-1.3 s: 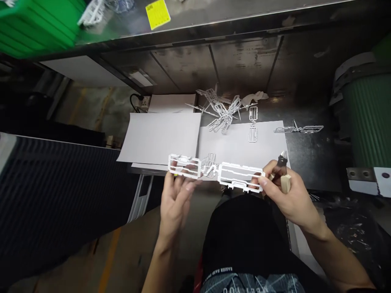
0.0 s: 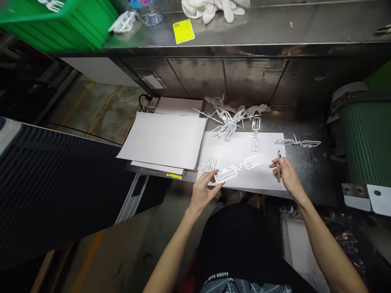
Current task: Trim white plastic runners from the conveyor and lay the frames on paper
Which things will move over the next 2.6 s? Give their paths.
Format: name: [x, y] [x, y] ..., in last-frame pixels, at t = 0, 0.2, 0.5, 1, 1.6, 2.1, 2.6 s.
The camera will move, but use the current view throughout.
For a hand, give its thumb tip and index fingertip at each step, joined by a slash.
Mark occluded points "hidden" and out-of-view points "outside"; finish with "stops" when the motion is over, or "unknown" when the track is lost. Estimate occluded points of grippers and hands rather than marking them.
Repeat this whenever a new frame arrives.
left hand: [222, 182]/[218, 171] [223, 183]/[220, 174] [227, 186]/[224, 175] [227, 188]/[223, 178] [226, 188]/[222, 177] [228, 186]/[224, 176] [230, 185]/[225, 175]
right hand: [280, 157]/[273, 163] [258, 177]/[253, 179] [246, 180]/[242, 183] [244, 179]/[240, 184] [244, 179]/[240, 183] [243, 177]/[241, 183] [243, 176]/[244, 184]

